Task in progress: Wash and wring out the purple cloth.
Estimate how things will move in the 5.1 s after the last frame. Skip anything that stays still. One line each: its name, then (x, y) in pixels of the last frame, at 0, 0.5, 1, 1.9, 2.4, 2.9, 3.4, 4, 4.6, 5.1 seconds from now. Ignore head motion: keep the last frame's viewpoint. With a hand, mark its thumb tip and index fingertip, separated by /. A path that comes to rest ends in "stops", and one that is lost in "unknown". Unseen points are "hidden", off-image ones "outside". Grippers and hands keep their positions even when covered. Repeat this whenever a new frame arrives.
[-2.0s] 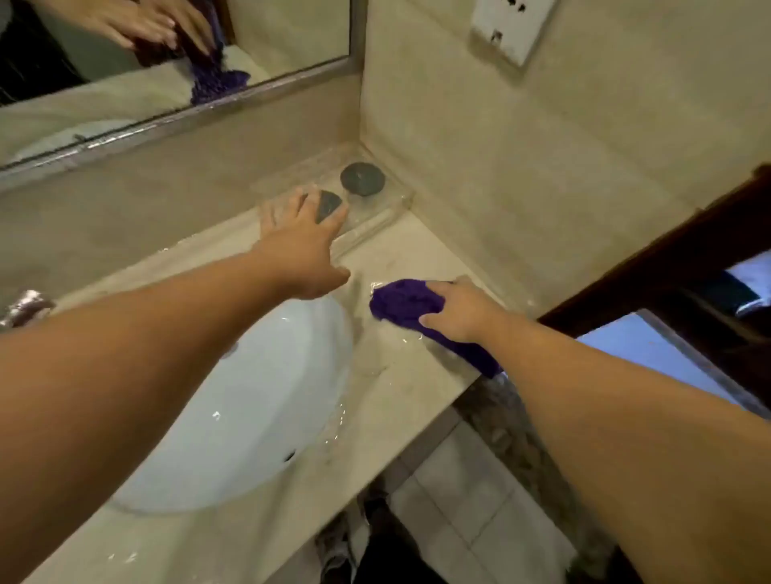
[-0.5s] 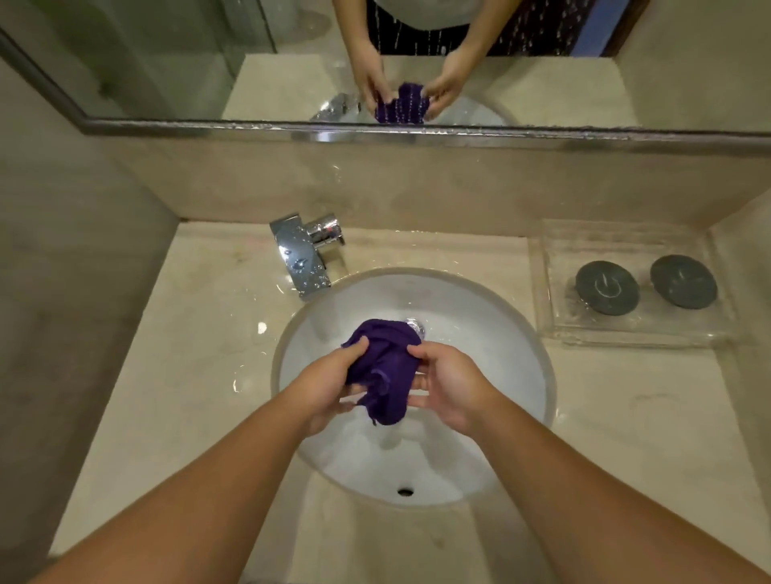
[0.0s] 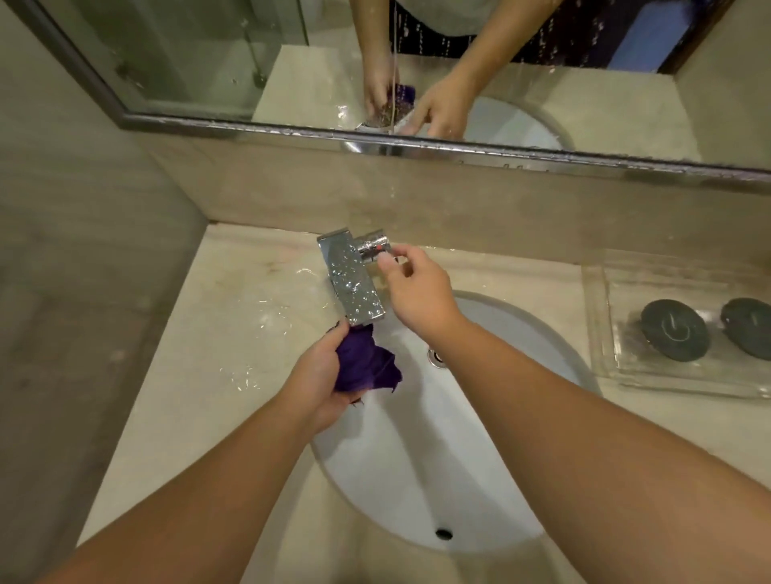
purple cloth: (365, 362) (359, 378) (374, 365) (369, 388) (410, 386) (390, 362) (367, 389) (375, 377) (356, 380) (381, 378)
left hand: (353, 323)/(367, 336) (357, 357)/(376, 345) (375, 325)/(393, 332) (387, 328)/(396, 327) (362, 328)/(368, 315) (361, 343)/(362, 354) (376, 334)/(383, 335) (374, 330)/(394, 333) (354, 324)/(377, 325) (382, 337)/(394, 349)
right hand: (381, 251)/(384, 253) (383, 339)/(364, 351) (366, 323)/(362, 327) (373, 327)/(368, 332) (411, 350)/(402, 393) (400, 312)/(402, 331) (359, 329)/(358, 336) (371, 330)/(363, 332) (337, 345)/(329, 346) (370, 346)/(359, 335)

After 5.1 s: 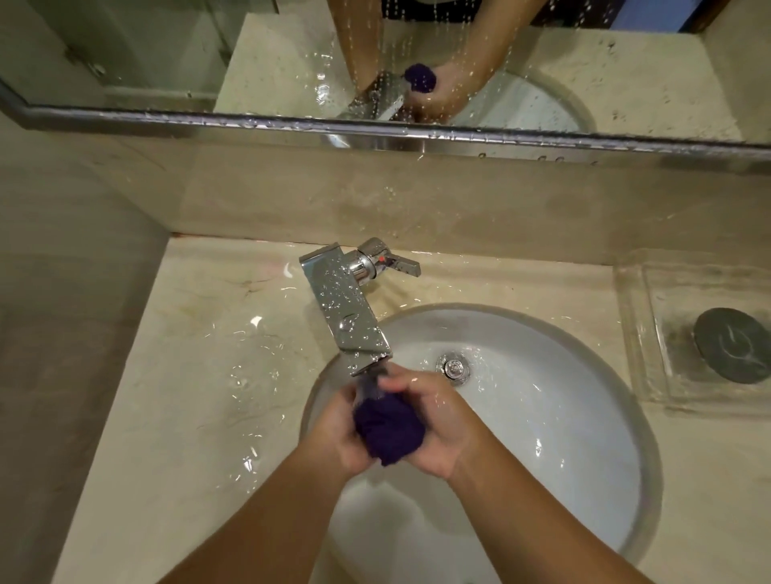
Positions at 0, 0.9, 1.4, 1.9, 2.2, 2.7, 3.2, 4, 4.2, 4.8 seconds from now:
purple cloth: (388, 426) (409, 393) (397, 395) (404, 400) (349, 413) (343, 404) (360, 414) (354, 423) (399, 399) (404, 374)
left hand: (386, 370)/(400, 382) (405, 374)/(427, 348) (400, 359)/(435, 362) (402, 396)/(421, 362) (374, 363)/(382, 366) (369, 348)/(382, 357) (384, 358)/(399, 362) (387, 362)/(388, 369) (398, 369)/(421, 377) (391, 361)/(409, 355)
right hand: (373, 393)/(358, 378) (427, 342)/(422, 341) (404, 335)/(414, 328) (424, 355)/(414, 347) (352, 374)/(344, 377) (350, 365)/(349, 358) (373, 361)/(375, 356) (355, 372)/(345, 393) (425, 337)/(405, 361) (443, 261)/(414, 286)

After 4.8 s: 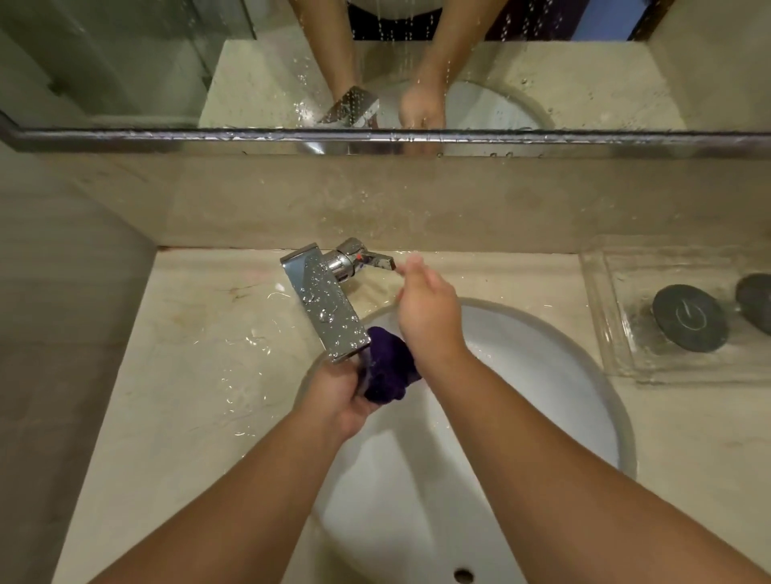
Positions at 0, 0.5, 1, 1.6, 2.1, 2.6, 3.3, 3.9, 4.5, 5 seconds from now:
purple cloth: (387, 365) (425, 391) (526, 456) (569, 500) (624, 472) (621, 482) (521, 426) (546, 437) (610, 504) (623, 406)
left hand: (374, 353)/(391, 346) (411, 354)/(437, 368) (543, 387)/(518, 414) (560, 414)/(671, 368) (603, 328)/(617, 301) outside (355, 347)/(359, 355) (390, 370)/(391, 393) (633, 399)/(595, 427) (742, 401)/(718, 427)
right hand: (414, 254)/(391, 280) (445, 343)/(434, 344) (512, 408)/(495, 408) (574, 448)/(553, 398) (636, 355)/(596, 328) (556, 455)/(571, 399) (603, 371)/(634, 411) (609, 389)/(653, 417) (638, 405)/(590, 398) (524, 448)/(531, 378)

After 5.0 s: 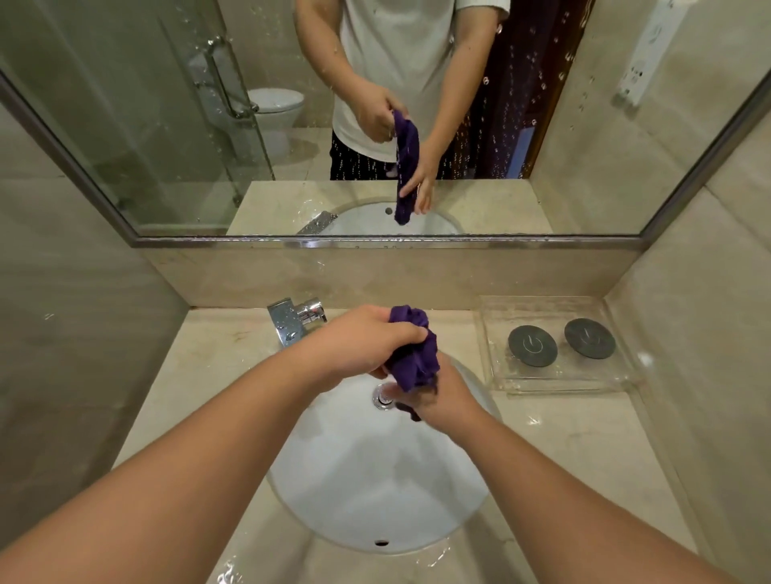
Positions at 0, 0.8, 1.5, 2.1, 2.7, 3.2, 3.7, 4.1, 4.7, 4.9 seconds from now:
purple cloth: (412, 354) (373, 344) (376, 367) (381, 410) (369, 375) (372, 396) (382, 386) (385, 348) (408, 372) (407, 367)
left hand: (423, 330)/(421, 344) (396, 376)/(393, 354) (383, 408)/(385, 395) (387, 448)/(374, 432) (383, 408)/(374, 403) (398, 426)/(376, 414) (389, 419)/(387, 407) (407, 371)/(391, 375) (414, 390)/(401, 379) (417, 384)/(406, 378)
right hand: (381, 391)/(392, 359) (370, 327)/(366, 323) (405, 407)/(382, 319) (398, 396)/(383, 389) (398, 387)/(365, 325) (383, 385)/(388, 370) (400, 386)/(398, 387) (397, 297)/(368, 311) (396, 314)/(401, 335) (407, 317)/(403, 333)

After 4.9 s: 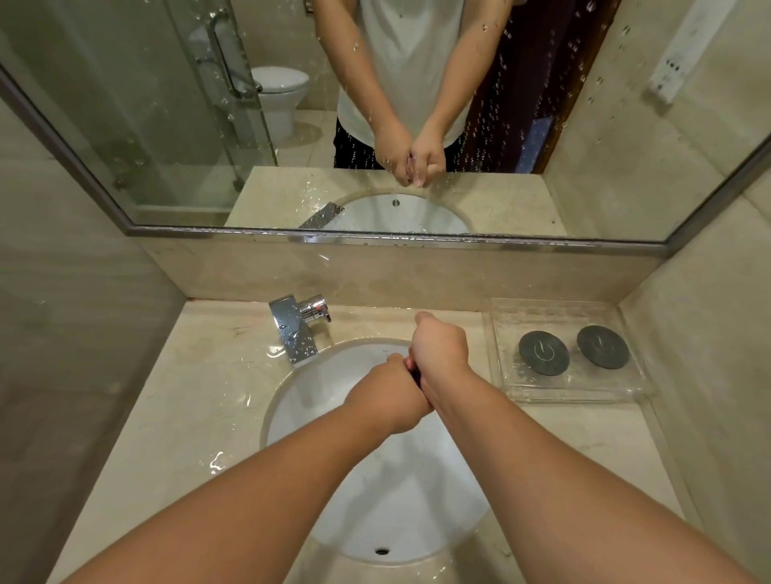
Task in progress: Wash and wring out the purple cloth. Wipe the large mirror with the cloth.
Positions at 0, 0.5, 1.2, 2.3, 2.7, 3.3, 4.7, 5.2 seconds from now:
purple cloth: (416, 376) (433, 352) (425, 371) (418, 350) (425, 335) (425, 360) (335, 350) (360, 365)
left hand: (425, 394)/(414, 387) (453, 378)/(447, 377) (434, 396)/(425, 397) (433, 382)/(413, 364) (429, 337)/(419, 323) (441, 278)/(445, 308) (378, 280)/(326, 268) (485, 228)/(441, 232)
right hand: (417, 323)/(412, 340) (444, 284)/(390, 289) (404, 317)/(391, 319) (430, 286)/(427, 299) (439, 299)/(424, 317) (440, 351)/(449, 300) (357, 340)/(381, 360) (439, 322)/(441, 331)

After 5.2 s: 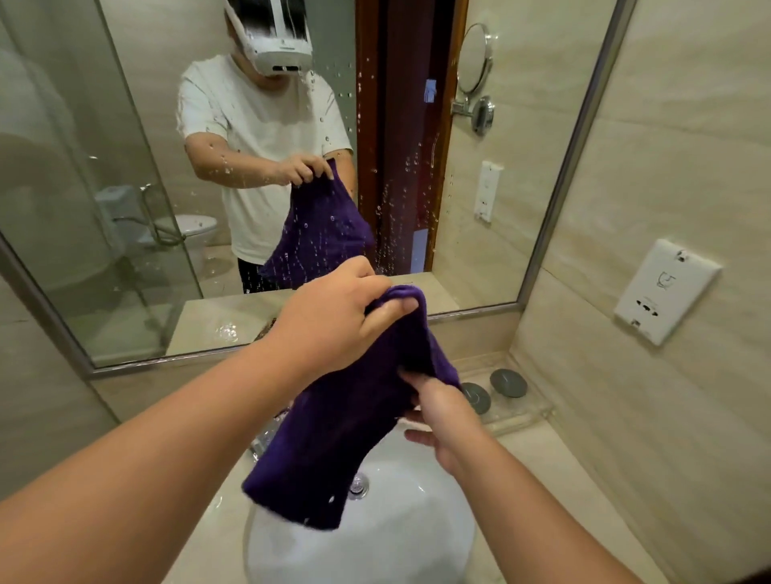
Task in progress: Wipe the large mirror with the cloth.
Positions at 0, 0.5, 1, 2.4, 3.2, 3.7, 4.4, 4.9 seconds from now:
purple cloth: (355, 403) (463, 328) (472, 332) (486, 327) (482, 327) (472, 329) (452, 335) (371, 340)
left hand: (413, 299)/(390, 308) (403, 300)/(415, 328) (440, 338)/(428, 324) (441, 313)/(459, 320) (436, 314)/(450, 322) (400, 320)/(413, 327) (405, 320)/(419, 321) (305, 331)/(319, 329)
right hand: (396, 369)/(397, 379) (483, 305)/(489, 308) (494, 319)/(494, 311) (514, 316)/(511, 317) (513, 315)/(518, 307) (453, 319)/(466, 313) (461, 320)/(471, 311) (377, 323)/(398, 323)

